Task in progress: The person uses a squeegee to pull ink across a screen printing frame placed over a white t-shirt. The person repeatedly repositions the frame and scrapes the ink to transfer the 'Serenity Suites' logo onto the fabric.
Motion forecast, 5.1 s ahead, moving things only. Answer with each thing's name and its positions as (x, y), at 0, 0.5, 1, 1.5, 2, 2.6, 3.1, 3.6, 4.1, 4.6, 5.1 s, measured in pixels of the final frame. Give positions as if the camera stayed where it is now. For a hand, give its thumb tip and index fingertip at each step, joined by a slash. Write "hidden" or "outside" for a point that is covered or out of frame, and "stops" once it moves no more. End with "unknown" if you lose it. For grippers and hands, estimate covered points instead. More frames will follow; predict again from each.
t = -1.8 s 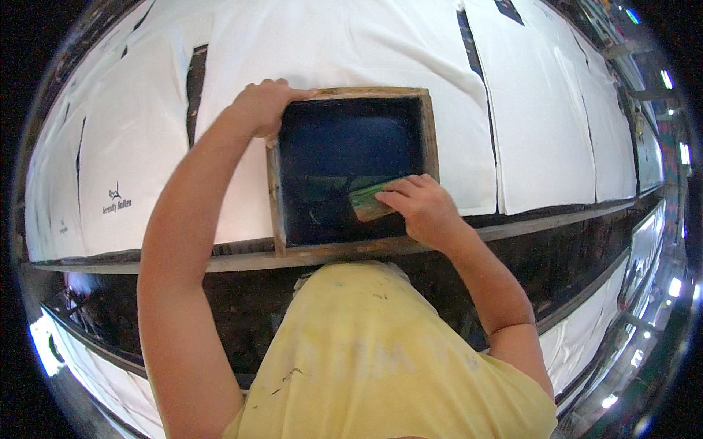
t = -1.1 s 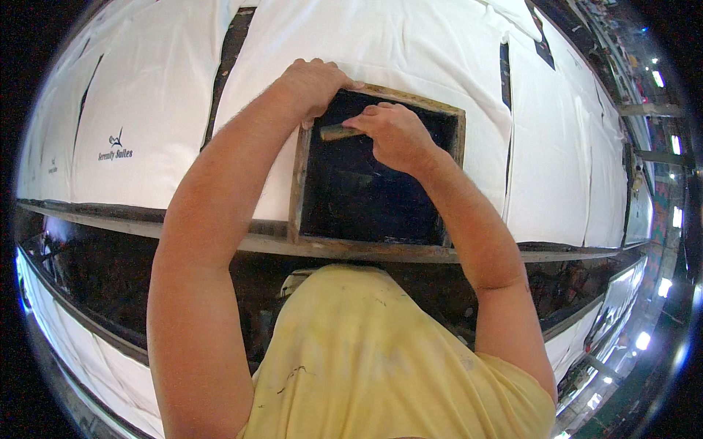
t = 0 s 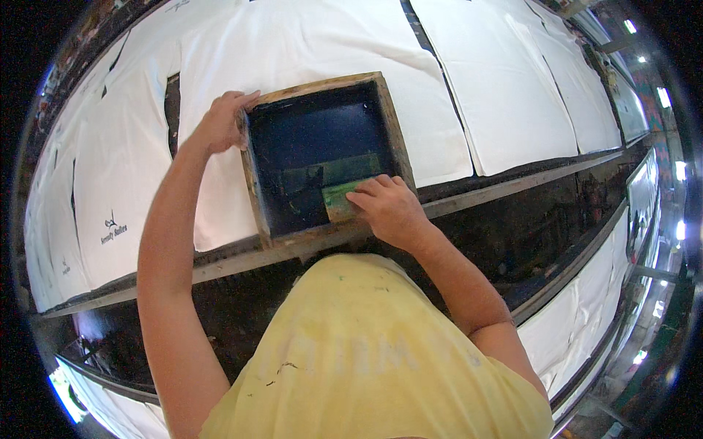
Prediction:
wooden screen printing frame: (326, 159) (322, 158) (321, 153) (235, 201) (225, 307) (242, 253) (364, 161) (521, 113) (530, 122) stops
green-stained wooden squeegee: (355, 199) (358, 203) (360, 205) (287, 249) (284, 322) (293, 293) (408, 216) (540, 155) (547, 159) stops
left hand: (240, 143)/(258, 93) (262, 189)/(249, 163) (257, 197)/(255, 181) (168, 288)/(169, 277) (213, 401)/(212, 390) (211, 329)/(192, 323) (271, 254)/(257, 238) (477, 146)/(483, 130) (498, 146)/(501, 132) (504, 149)/(507, 139) (500, 150)/(501, 140)
right hand: (363, 215)/(353, 197) (385, 196)/(389, 170) (393, 198)/(398, 169) (339, 257)/(309, 205) (322, 308)/(267, 280) (335, 296)/(298, 254) (459, 219)/(450, 175) (556, 158)/(555, 135) (564, 160)/(558, 143) stops

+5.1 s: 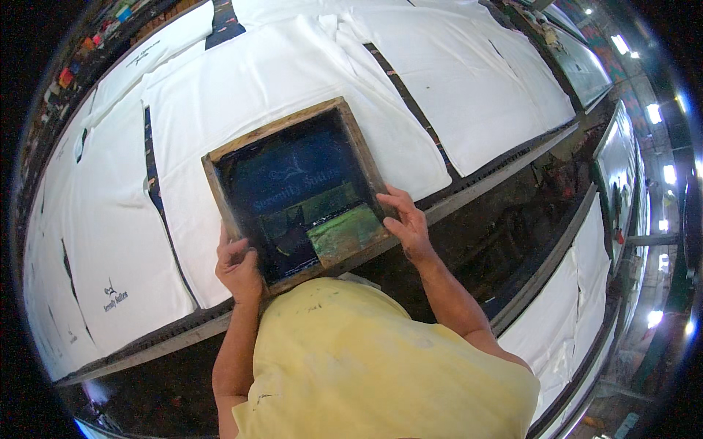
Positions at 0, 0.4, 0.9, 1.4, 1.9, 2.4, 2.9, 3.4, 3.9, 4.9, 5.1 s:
green-stained wooden squeegee: (346, 235) (350, 233) (352, 233) (348, 236) (347, 237) (347, 237) (350, 234) (345, 230) (351, 240) (332, 184) (306, 201)
left hand: (252, 250)/(245, 239) (255, 251)/(250, 241) (262, 249)/(257, 240) (256, 251)/(252, 245) (252, 251)/(249, 250) (252, 252)/(249, 252) (257, 249)/(249, 239) (221, 200)/(219, 155) (227, 200)/(236, 154) (221, 211)/(230, 157) (223, 215)/(230, 158)
right hand: (384, 223)/(380, 197) (387, 221)/(383, 194) (394, 220)/(388, 192) (385, 223)/(382, 196) (381, 225)/(378, 199) (380, 226)/(378, 198) (381, 218)/(380, 194) (364, 241)/(345, 233) (382, 244)/(353, 235) (348, 188)/(332, 190) (323, 206)/(306, 203)

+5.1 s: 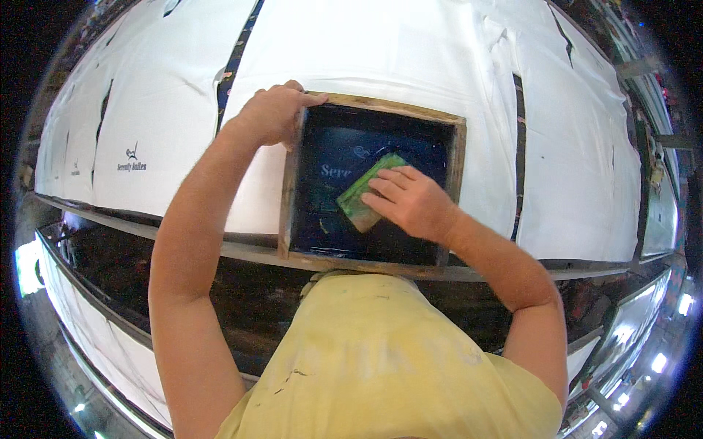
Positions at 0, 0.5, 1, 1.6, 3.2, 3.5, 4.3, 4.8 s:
green-stained wooden squeegee: (372, 192) (362, 141) (365, 120) (371, 174) (348, 191) (358, 211) (378, 213) (346, 193)
left hand: (282, 150)/(321, 99) (290, 143)/(328, 98) (291, 142)/(327, 100) (287, 139)/(323, 98) (291, 146)/(334, 100) (293, 140)/(336, 95) (289, 137)/(333, 94) (289, 144)/(334, 96)
right hand: (385, 208)/(371, 194) (369, 153)/(361, 137) (384, 130)/(366, 113) (397, 170)/(373, 172) (361, 205)/(342, 185) (384, 215)/(362, 200) (404, 211)/(382, 201) (368, 202)/(344, 187)

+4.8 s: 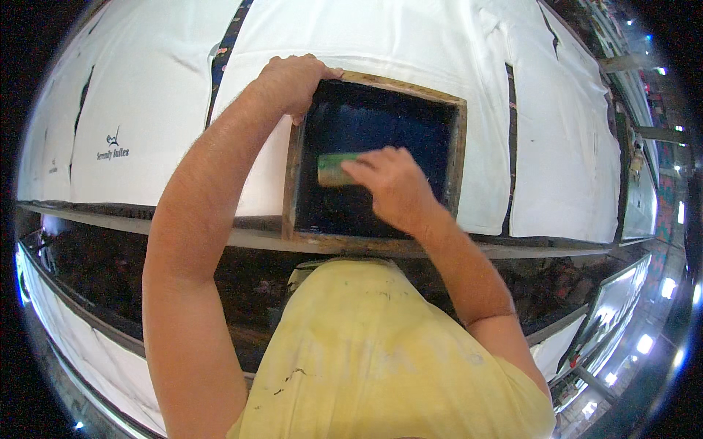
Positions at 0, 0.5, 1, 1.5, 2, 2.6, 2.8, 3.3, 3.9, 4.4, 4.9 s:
green-stained wooden squeegee: (353, 169) (364, 102) (381, 155) (402, 211) (375, 133) (355, 198) (362, 157) (347, 139) (414, 183) (387, 135) (358, 184)
left hand: (289, 120)/(336, 74) (296, 106)/(338, 70) (285, 109)/(331, 70) (277, 118)/(326, 70) (289, 109)/(337, 70) (292, 117)/(339, 71) (292, 115)/(338, 71) (287, 115)/(333, 71) (282, 113)/(326, 72) (296, 101)/(334, 71) (296, 111)/(338, 73)
right hand: (375, 179)/(350, 163) (386, 113)/(364, 99) (403, 148)/(381, 148) (405, 221)/(395, 206) (398, 138)/(377, 126) (377, 205)/(355, 188) (390, 164)/(366, 147) (374, 133)/(347, 131) (425, 194)/(410, 181) (409, 146)/(389, 128) (378, 196)/(358, 177)

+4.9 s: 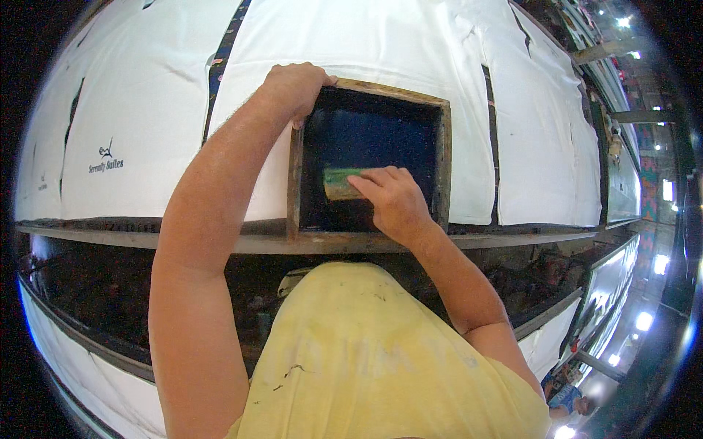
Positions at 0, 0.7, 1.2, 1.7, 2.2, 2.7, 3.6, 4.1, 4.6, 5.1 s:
wooden screen printing frame: (370, 161) (367, 162) (364, 165) (365, 165) (370, 163) (351, 157) (372, 160) (499, 230) (517, 249) (548, 228)
green-stained wooden squeegee: (357, 183) (344, 140) (405, 170) (396, 213) (394, 219) (397, 219) (400, 221) (490, 294) (503, 303) (544, 272)
left hand: (291, 119)/(329, 82) (285, 123)/(325, 81) (277, 121)/(321, 79) (282, 119)/(325, 79) (285, 115)/(324, 77) (273, 143)/(273, 125) (289, 186)/(296, 171) (455, 220)/(461, 215) (499, 239)/(500, 237) (534, 236)/(534, 232)
right hand: (375, 194)/(355, 178) (366, 135)/(343, 132) (421, 174)/(403, 167) (406, 225)/(394, 207) (392, 242)/(392, 217) (439, 242)/(443, 230) (428, 230)/(438, 204) (511, 322)/(525, 303) (516, 329)/(527, 315) (557, 289)/(561, 273)

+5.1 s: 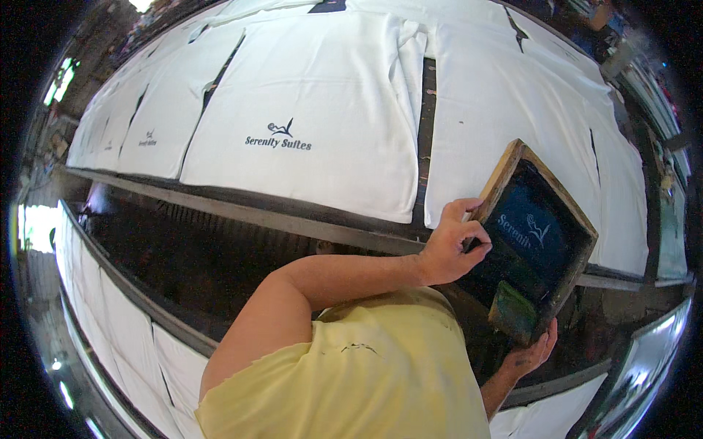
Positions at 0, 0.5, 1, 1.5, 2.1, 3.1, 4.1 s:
wooden screen printing frame: (522, 244) (557, 268) (568, 304) (601, 214) (563, 181) (538, 204) (535, 203)
green-stained wooden squeegee: (513, 313) (541, 328) (537, 357) (601, 262) (581, 230) (553, 254) (550, 254)
left hand: (485, 248)/(483, 241) (529, 261)/(539, 255) (541, 286)/(557, 283) (567, 199)/(582, 190) (508, 182)/(517, 164) (480, 219)/(487, 208) (476, 221)/(480, 214)
right hand: (540, 346)/(553, 323) (546, 366)/(563, 351) (538, 390)/(554, 382) (615, 290)/(618, 276) (592, 240)/(594, 220) (569, 265)/(570, 247) (568, 265)/(567, 248)

